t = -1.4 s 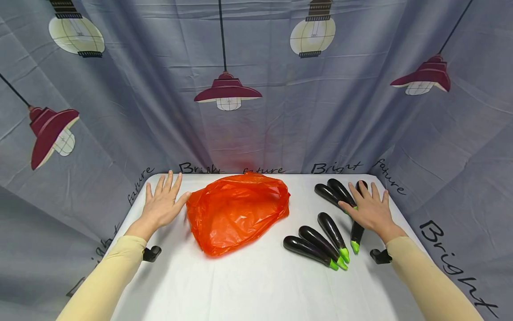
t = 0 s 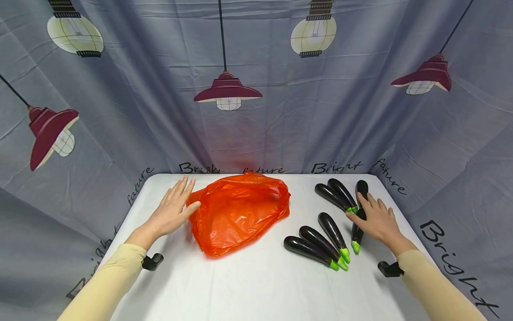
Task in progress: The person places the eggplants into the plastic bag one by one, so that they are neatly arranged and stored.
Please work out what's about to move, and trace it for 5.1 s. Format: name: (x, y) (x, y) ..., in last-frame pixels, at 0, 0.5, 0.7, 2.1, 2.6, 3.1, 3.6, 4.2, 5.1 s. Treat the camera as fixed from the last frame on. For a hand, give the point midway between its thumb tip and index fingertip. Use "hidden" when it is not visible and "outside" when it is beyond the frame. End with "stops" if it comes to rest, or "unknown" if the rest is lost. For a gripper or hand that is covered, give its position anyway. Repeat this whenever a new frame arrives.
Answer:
dark purple eggplant with green stem: (358, 230) (358, 230) (358, 230) (360, 227) (359, 227) (361, 225) (354, 215) (333, 205) (278, 209)
left hand: (200, 191) (212, 198) (215, 201) (210, 193) (209, 194) (211, 199) (208, 200) (210, 194) (210, 195)
right hand: (359, 203) (364, 213) (367, 215) (371, 225) (370, 225) (373, 223) (364, 213) (344, 206) (285, 207)

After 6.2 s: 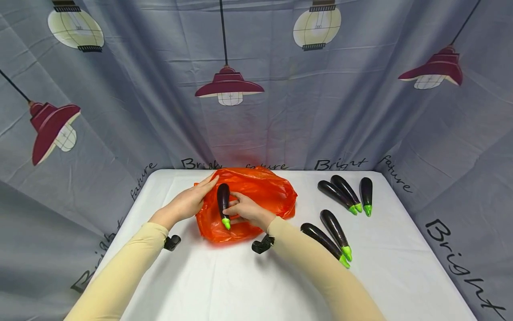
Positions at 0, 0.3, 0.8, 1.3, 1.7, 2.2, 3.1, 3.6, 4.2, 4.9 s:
dark purple eggplant with green stem: (224, 205) (216, 208) (214, 210) (210, 213) (213, 212) stops
right hand: (230, 202) (222, 205) (219, 210) (218, 211) (222, 210) (229, 209) (258, 204) (289, 194) (319, 202) (343, 211)

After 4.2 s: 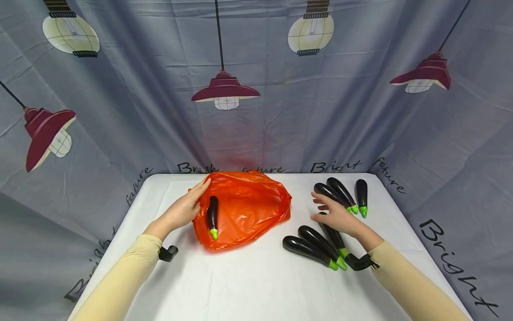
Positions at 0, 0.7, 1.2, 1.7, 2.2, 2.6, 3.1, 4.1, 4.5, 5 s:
dark purple eggplant with green stem: (334, 236) (334, 236) (334, 236) (334, 236) (334, 236) (334, 236) (332, 233) (334, 228) (336, 219) (328, 207)
right hand: (316, 204) (339, 212) (345, 217) (345, 223) (342, 229) (341, 231) (341, 232) (343, 226) (345, 216) (337, 208)

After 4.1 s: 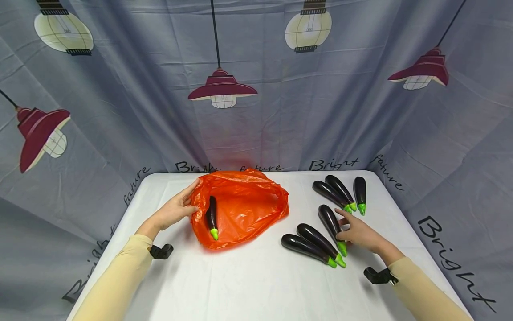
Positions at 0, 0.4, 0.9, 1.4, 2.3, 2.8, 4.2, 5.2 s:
dark purple eggplant with green stem: (332, 226) (334, 217) (326, 206) (312, 203) (276, 207) (251, 212) (222, 207) (215, 214)
right hand: (342, 224) (344, 214) (335, 206) (320, 202) (284, 207) (259, 211) (226, 206) (221, 215)

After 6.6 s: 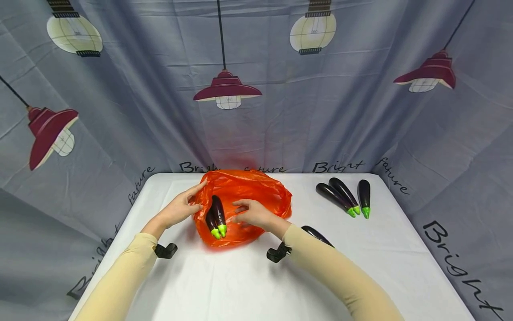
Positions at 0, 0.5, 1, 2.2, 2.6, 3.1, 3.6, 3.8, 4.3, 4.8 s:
right hand: (236, 213) (260, 208) (296, 201) (362, 193) (372, 193) (379, 195) (378, 193) stops

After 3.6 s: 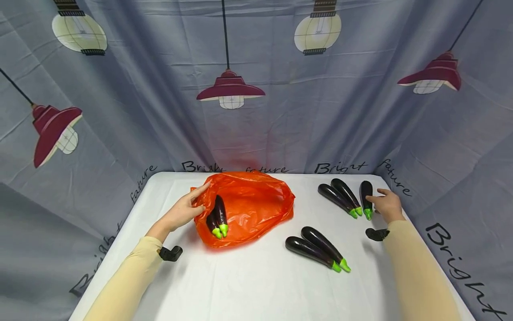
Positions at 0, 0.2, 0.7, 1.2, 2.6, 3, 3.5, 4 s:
dark purple eggplant with green stem: (366, 199) (366, 199) (366, 197) (366, 198) (365, 198) (365, 197) (367, 189) (362, 182)
right hand: (381, 195) (380, 194) (378, 194) (378, 194) (375, 195) (375, 195) (377, 186) (373, 179)

